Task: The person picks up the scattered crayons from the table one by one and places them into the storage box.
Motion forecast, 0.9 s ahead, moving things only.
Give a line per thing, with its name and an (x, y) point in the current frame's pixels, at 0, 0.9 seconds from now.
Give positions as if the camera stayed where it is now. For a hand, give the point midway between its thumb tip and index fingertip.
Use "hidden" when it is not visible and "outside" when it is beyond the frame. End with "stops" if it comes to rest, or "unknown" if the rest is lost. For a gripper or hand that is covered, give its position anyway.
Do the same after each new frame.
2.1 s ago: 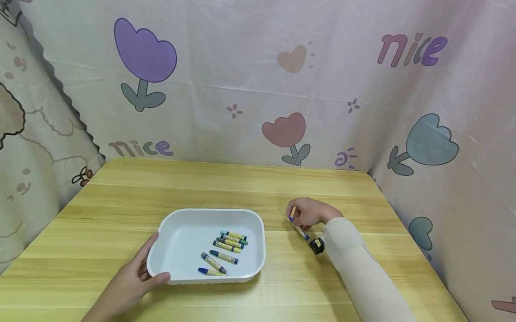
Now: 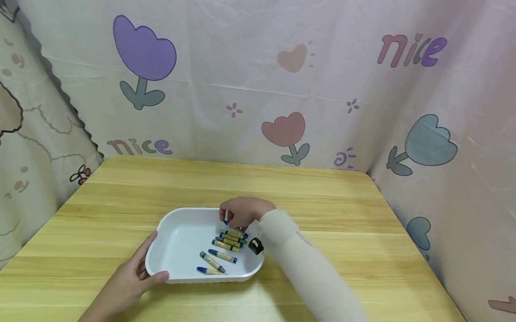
bunch of blue crayons with yellow wrappers: (232, 224) (206, 234)
right hand: (219, 227) (192, 239)

